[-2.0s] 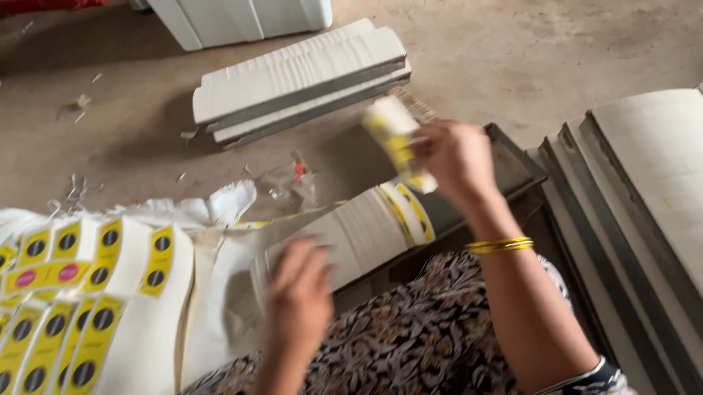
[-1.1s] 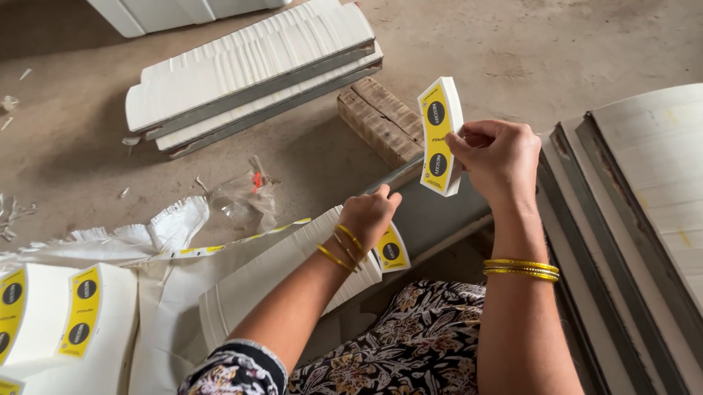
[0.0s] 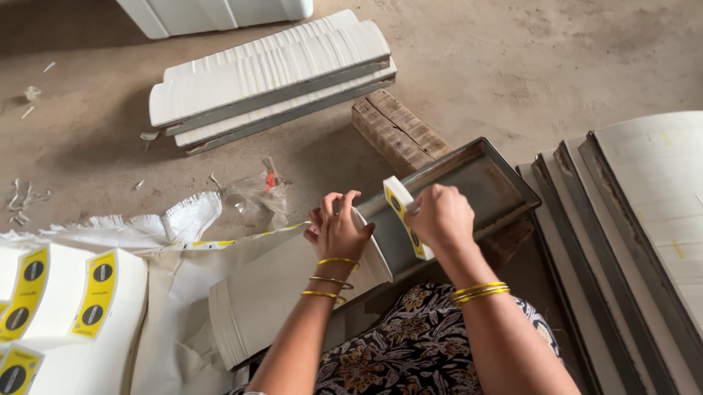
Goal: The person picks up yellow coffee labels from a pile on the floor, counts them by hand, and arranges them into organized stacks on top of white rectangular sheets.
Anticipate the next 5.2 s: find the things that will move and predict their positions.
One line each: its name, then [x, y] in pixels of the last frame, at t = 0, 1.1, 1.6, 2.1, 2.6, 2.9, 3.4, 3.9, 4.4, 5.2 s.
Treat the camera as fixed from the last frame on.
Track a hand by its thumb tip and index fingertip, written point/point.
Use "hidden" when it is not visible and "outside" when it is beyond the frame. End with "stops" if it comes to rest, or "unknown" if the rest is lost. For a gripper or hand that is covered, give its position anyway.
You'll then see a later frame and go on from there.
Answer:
bundle of yellow coffee labels: [405, 216] [370, 238] [373, 238] hidden hidden hidden hidden hidden hidden hidden
left hand: [372, 232]/[358, 199] [401, 286]/[362, 236] [383, 266]/[353, 226] [362, 252]/[339, 221] [366, 251]/[343, 217] [370, 254]/[347, 220] [370, 259]/[345, 225] outside/[133, 386] outside outside
right hand: [406, 213]/[415, 204] [367, 229]/[366, 213] [375, 234]/[365, 211] [374, 252]/[361, 210] [380, 252]/[365, 213] [373, 254]/[366, 214] [377, 248]/[369, 214] [386, 243]/[383, 222] [398, 226]/[399, 213] [385, 232]/[388, 219]

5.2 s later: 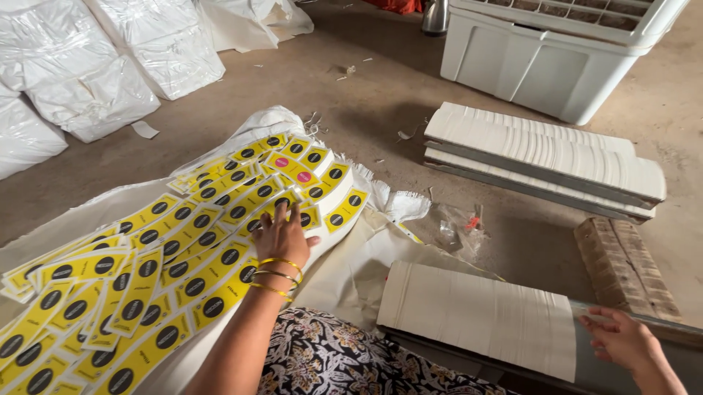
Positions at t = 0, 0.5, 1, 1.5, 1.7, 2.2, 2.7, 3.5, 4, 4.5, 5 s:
bundle of yellow coffee labels: [345, 210] [345, 210] [345, 210] [356, 184] [352, 191] [348, 201] [396, 237] [262, 373] [270, 372] [308, 367] [305, 369]
left hand: [311, 236]/[295, 204] [305, 218]/[290, 209] [362, 204]/[360, 201] [353, 191]/[349, 186] [362, 196]/[359, 190] [310, 203]/[291, 181] [301, 209]/[289, 183] outside/[226, 368] outside/[241, 365] [277, 348]/[279, 332] [272, 348]/[275, 328]
right hand: [583, 322]/[589, 313] [584, 321]/[593, 315] [572, 317]/[579, 310] [397, 205]/[390, 205] [360, 188]/[356, 191] [349, 197]/[352, 194] [399, 234]/[402, 229] [303, 383]/[283, 349] [306, 391]/[286, 351] [325, 375]/[304, 336] [329, 337]/[297, 320]

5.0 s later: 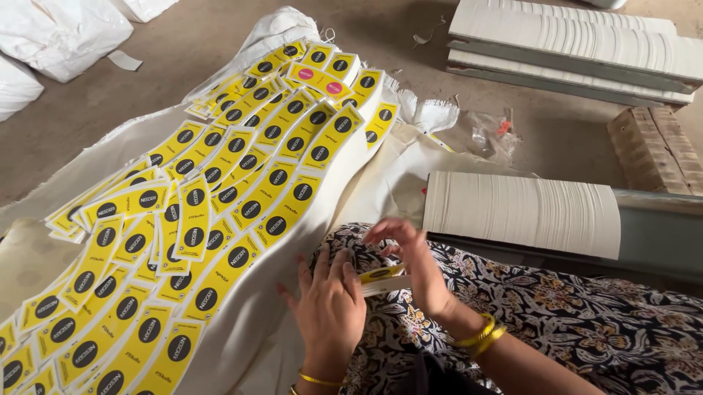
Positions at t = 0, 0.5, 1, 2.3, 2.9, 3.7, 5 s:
bundle of yellow coffee labels: [381, 281] [360, 288] [347, 281] [651, 165] [634, 210] [636, 211] hidden
left hand: [347, 267]/[342, 250] [347, 303]/[346, 271] [311, 291]/[304, 260] [440, 228]/[436, 201] [563, 220]/[565, 201] [653, 243]/[658, 199] [638, 202]/[635, 170]
right hand: [418, 242]/[375, 235] [392, 289]/[371, 271] [385, 282]/[373, 257] [664, 187]/[665, 185] [628, 211]/[639, 212] [649, 188]/[640, 187] [648, 208]/[633, 186]

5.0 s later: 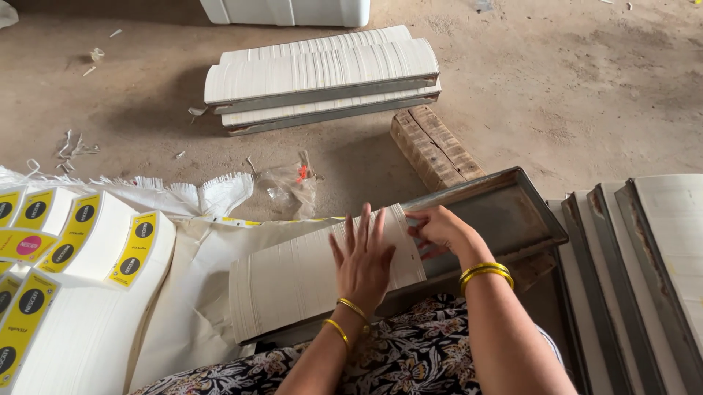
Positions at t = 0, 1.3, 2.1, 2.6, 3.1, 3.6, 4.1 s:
bundle of yellow coffee labels: [72, 234] [72, 234] [72, 234] [61, 226] [88, 228] [100, 178] outside
left hand: [392, 247]/[379, 215] [176, 374]/[175, 363] [55, 273]/[41, 260] [63, 223]/[68, 226] [13, 246]/outside outside outside
right hand: [414, 236]/[401, 215] [409, 240]/[407, 237] [406, 228]/[410, 225] [287, 242]/[286, 235] [80, 227]/[87, 234] [106, 185]/[106, 178] outside

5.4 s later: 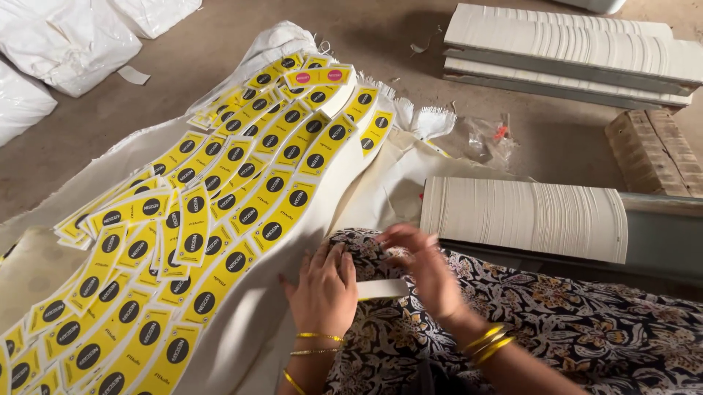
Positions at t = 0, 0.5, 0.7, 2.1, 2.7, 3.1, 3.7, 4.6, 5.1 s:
bundle of yellow coffee labels: [380, 290] [355, 281] [345, 291] [640, 205] [633, 209] [645, 208] hidden hidden hidden
left hand: [346, 256]/[338, 245] [339, 260]/[336, 241] [304, 271]/[301, 259] [526, 221]/[524, 190] [609, 223]/[621, 205] [644, 255]/[645, 208] [645, 243]/[650, 198] [584, 219]/[586, 184] [474, 186]/[468, 171]
right hand: [435, 236]/[388, 236] [366, 312]/[348, 260] [372, 293]/[361, 269] [641, 208]/[654, 212] [631, 193]/[635, 192] [638, 196]/[639, 189] [657, 217]/[635, 184] [633, 222]/[625, 199] [658, 231]/[651, 207]

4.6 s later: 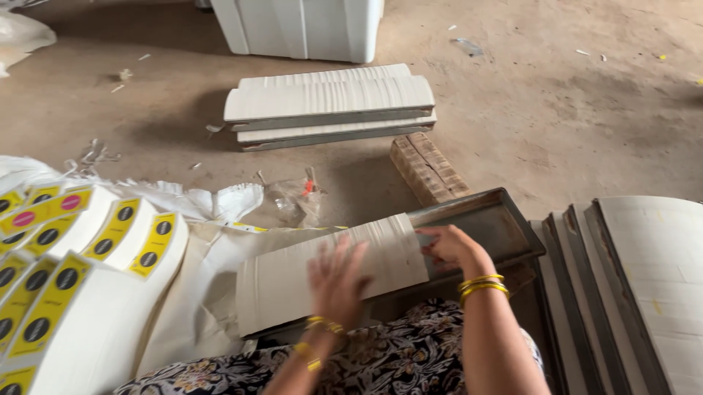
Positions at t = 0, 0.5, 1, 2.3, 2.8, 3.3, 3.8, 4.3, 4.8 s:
bundle of yellow coffee labels: [113, 230] [113, 230] [113, 230] [96, 222] [206, 186] outside outside outside [397, 231]
left hand: [371, 278]/[361, 245] [259, 284]/[253, 267] [238, 286]/[234, 277] [269, 289]/[268, 283] [256, 282]/[255, 273] outside outside outside [228, 348]/[217, 312]
right hand: [424, 251]/[416, 230] [443, 254]/[434, 233] [433, 243]/[429, 237] [91, 225]/[104, 230] [203, 198]/[206, 197] outside outside outside [403, 241]/[408, 232]

